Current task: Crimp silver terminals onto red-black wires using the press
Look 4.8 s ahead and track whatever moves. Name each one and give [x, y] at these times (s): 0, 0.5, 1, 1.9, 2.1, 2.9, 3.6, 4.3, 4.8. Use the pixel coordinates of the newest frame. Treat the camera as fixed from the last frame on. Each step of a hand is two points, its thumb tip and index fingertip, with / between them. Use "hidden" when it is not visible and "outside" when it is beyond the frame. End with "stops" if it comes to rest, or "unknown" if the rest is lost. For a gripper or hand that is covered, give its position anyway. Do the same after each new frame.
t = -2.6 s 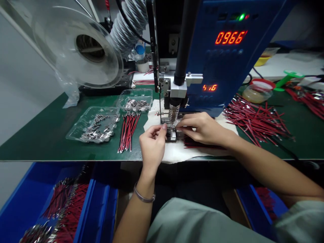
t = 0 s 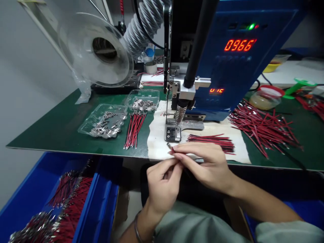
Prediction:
red-black wire with silver terminal: [181, 154] [130, 133] hidden hidden hidden hidden hidden hidden hidden
red-black wire: hidden hidden hidden [194, 130] [193, 130] [184, 129] stops
small silver terminal: hidden hidden hidden hidden [123, 110] [171, 126] [175, 127] stops
left hand: [179, 164]/[182, 162] [136, 124]/[128, 133] [112, 117]/[105, 118] [120, 117]/[117, 114] [123, 113]/[121, 112] [171, 126]/[170, 124] [174, 127]/[172, 126] stops
right hand: [181, 158]/[173, 154] [206, 136]/[203, 134] [204, 141]/[199, 140] [203, 132]/[198, 132] [202, 132]/[197, 133] [186, 129]/[183, 130] stops

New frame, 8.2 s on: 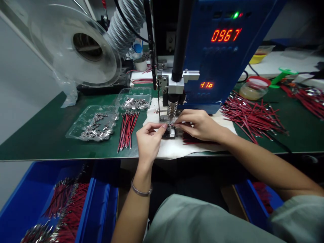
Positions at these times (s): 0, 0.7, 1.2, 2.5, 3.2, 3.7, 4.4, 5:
red-black wire: [177, 125] [178, 125] [178, 125] [178, 124] [192, 134] [126, 138] [117, 137] [117, 137]
small silver terminal: [169, 124] [168, 125] [168, 125] [168, 125] [174, 133] [126, 121] hidden hidden
left hand: [167, 125]/[165, 127] [167, 125]/[165, 127] [167, 125]/[166, 128] [167, 125]/[166, 127] [173, 140]/[174, 136] [130, 128]/[128, 129] [110, 115]/[106, 117] [116, 116]/[113, 116]
right hand: [178, 126]/[174, 126] [180, 125]/[176, 125] [179, 126]/[176, 126] [179, 126]/[176, 126] [180, 135]/[176, 136] [194, 134]/[190, 131] [197, 133]/[191, 133] [197, 133]/[195, 135]

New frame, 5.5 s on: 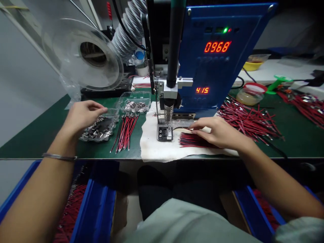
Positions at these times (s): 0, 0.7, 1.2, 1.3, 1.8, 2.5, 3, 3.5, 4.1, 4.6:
red-black wire: [185, 128] [176, 127] [175, 128] [176, 128] [175, 127] [175, 127] [175, 127] [175, 127] [175, 127] [176, 129]
small silver terminal: [108, 109] [163, 124] [167, 126] [167, 126] [167, 126] [166, 126] [166, 127] [166, 126] [166, 126] [162, 126]
left hand: [109, 112]/[106, 111] [163, 124]/[162, 123] [166, 125]/[165, 125] [166, 125]/[164, 125] [166, 126]/[162, 128] [165, 126]/[162, 128] [165, 126]/[162, 129] [165, 126]/[162, 129] [165, 126]/[162, 129] [160, 128]/[158, 126]
right hand: [196, 132]/[191, 132] [177, 127]/[175, 129] [176, 128]/[174, 129] [176, 127]/[173, 129] [175, 128]/[174, 130] [175, 127]/[174, 131] [175, 127]/[174, 130] [175, 127]/[174, 130] [176, 128]/[173, 129] [179, 130]/[174, 131]

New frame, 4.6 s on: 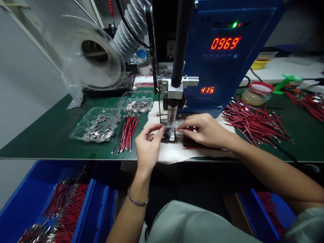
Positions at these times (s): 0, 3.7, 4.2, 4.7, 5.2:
red-black wire: hidden [189, 134] [193, 142] [182, 129] [180, 127]
right hand: [182, 131]/[178, 132] [191, 136]/[188, 136] [197, 143]/[197, 146] [186, 131]/[189, 133] [180, 128]/[181, 129]

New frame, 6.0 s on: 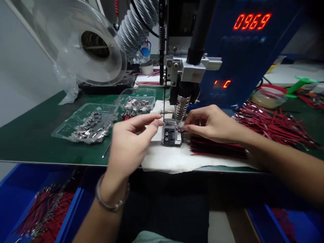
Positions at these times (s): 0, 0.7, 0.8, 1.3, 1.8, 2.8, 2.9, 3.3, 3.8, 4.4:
small silver terminal: [164, 120] [166, 117] [166, 120] [175, 125] stops
left hand: [160, 121]/[160, 117] [167, 119]/[167, 118] [166, 119]/[165, 119] [175, 126]/[173, 125] [176, 126]/[174, 126] [174, 126]/[171, 129] stops

